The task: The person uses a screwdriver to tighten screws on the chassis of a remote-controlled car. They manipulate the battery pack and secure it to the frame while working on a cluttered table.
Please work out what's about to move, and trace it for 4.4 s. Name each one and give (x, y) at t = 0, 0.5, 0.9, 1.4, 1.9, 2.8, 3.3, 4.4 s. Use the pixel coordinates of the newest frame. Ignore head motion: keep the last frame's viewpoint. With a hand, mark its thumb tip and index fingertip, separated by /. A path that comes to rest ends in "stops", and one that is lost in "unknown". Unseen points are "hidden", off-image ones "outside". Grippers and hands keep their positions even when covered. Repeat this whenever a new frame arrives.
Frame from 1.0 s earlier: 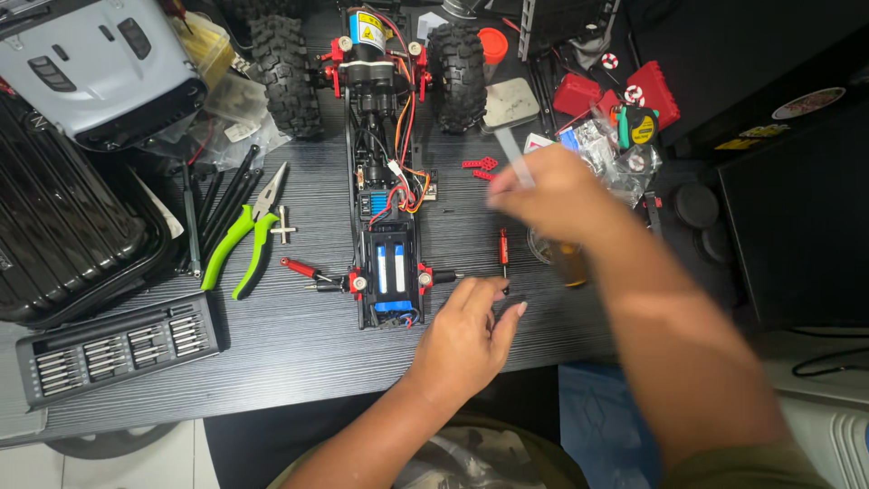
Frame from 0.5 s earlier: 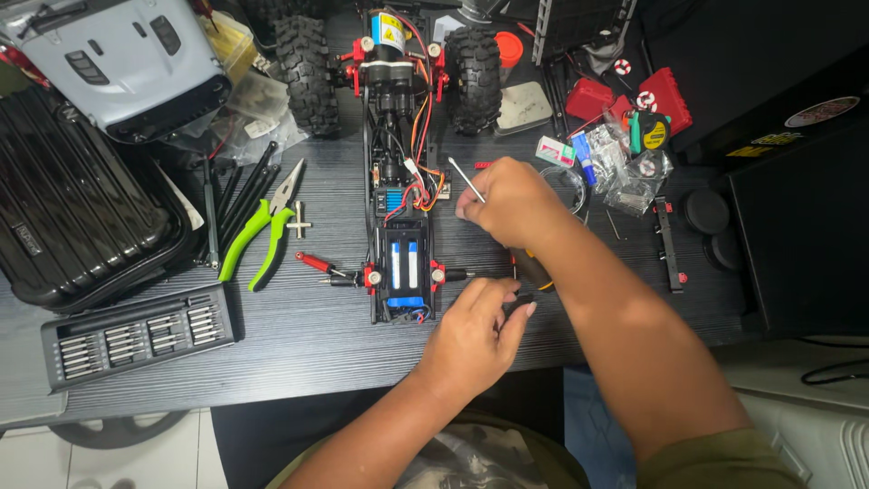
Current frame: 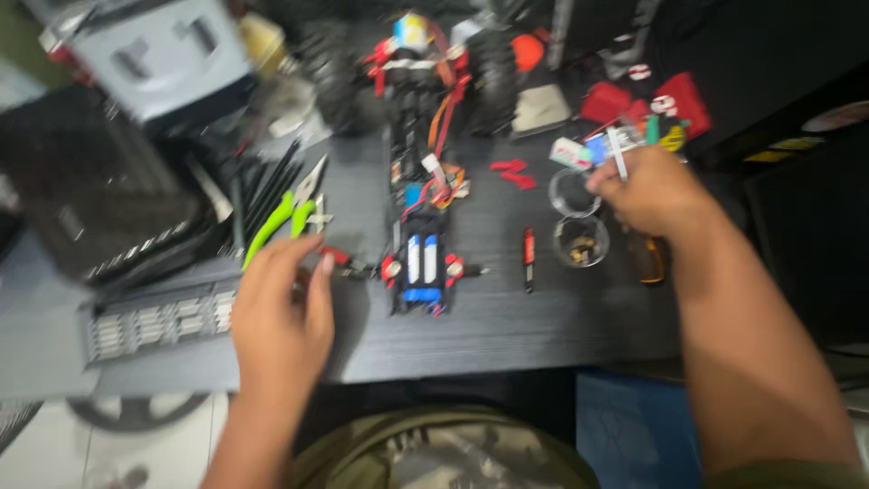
screwdriver with black and orange handle: (634, 205) (578, 290) (550, 320) (562, 324) (669, 252) (645, 243) hidden (628, 253)
red shock absorber: (337, 257) hidden hidden hidden hidden hidden (515, 253) hidden
left hand: (324, 264)/(316, 239) (357, 275)/(352, 268) (359, 272)/(353, 261) (329, 268)/(335, 267) (543, 279)/(533, 274) (525, 261)/(530, 243) (456, 344)/(391, 302) (446, 310)/(368, 245)
right hand: (595, 186)/(595, 191) (529, 258)/(528, 243) (506, 288)/(508, 270) (521, 283)/(524, 278) (645, 209)/(650, 219) (620, 205)/(628, 195) (614, 194)/(622, 189) (430, 133)/(393, 148)

